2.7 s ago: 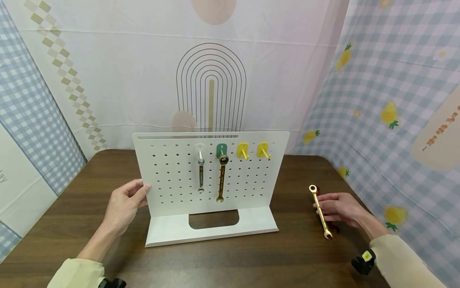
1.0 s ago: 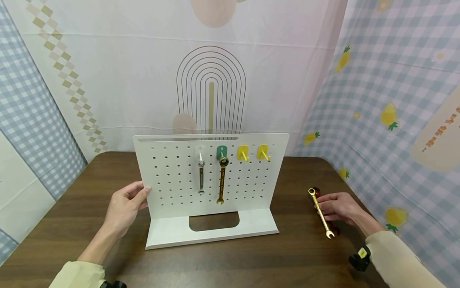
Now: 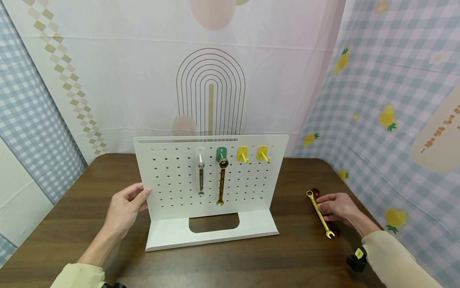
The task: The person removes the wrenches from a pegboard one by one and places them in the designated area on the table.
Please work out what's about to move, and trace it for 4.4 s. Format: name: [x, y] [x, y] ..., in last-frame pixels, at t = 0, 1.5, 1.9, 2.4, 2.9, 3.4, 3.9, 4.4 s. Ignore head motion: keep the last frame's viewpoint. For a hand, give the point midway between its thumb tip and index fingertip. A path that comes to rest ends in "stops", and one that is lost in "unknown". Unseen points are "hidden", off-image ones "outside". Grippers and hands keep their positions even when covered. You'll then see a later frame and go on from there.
right hand: [319, 204] [315, 196] [306, 195] [296, 194] [289, 193] [281, 193] [275, 191] [266, 190]

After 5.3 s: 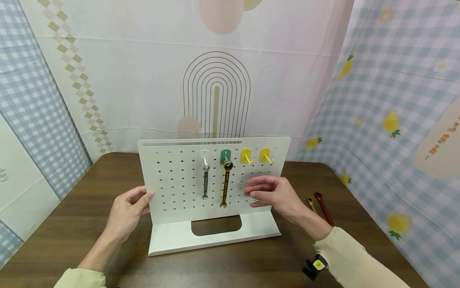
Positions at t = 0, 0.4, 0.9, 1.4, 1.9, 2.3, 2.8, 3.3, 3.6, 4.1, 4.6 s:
gold combination wrench: [226, 185] [226, 185] [226, 185] [226, 185] [226, 185] [226, 185] [226, 186] [226, 186] [226, 189] [228, 193] [230, 196]
right hand: [251, 189] [247, 189] [242, 186] [239, 184] [235, 182] [233, 182] [230, 182] [227, 183] [227, 185] stops

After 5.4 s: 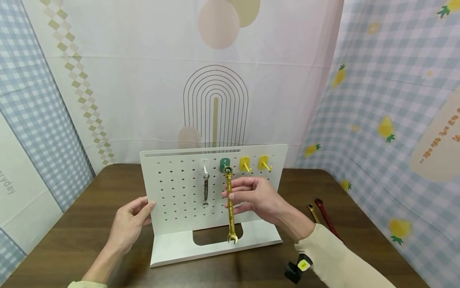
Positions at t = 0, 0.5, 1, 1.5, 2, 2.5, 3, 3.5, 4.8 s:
gold combination wrench: [230, 204] [233, 203] [241, 207] [251, 212] [262, 216] [271, 219] [277, 219] [282, 219] [294, 219]
right hand: [228, 193] [231, 193] [240, 197] [249, 202] [260, 205] [269, 208] [275, 209] [280, 208] [291, 207]

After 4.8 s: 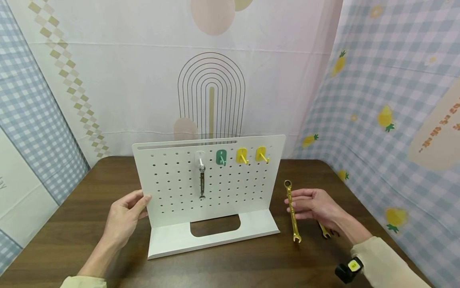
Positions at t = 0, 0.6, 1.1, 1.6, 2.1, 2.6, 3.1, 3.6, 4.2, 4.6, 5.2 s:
gold combination wrench: [292, 211] [296, 212] [300, 212] [302, 213] [304, 213] [307, 215] stops
right hand: [289, 200] [293, 200] [296, 201] [298, 201] [301, 202] [303, 203] [305, 204] stops

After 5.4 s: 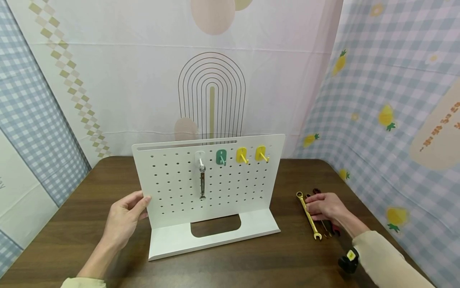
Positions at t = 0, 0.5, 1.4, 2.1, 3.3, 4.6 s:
right hand: [307, 204] [306, 205] [297, 195] [276, 189] [234, 185] [206, 189]

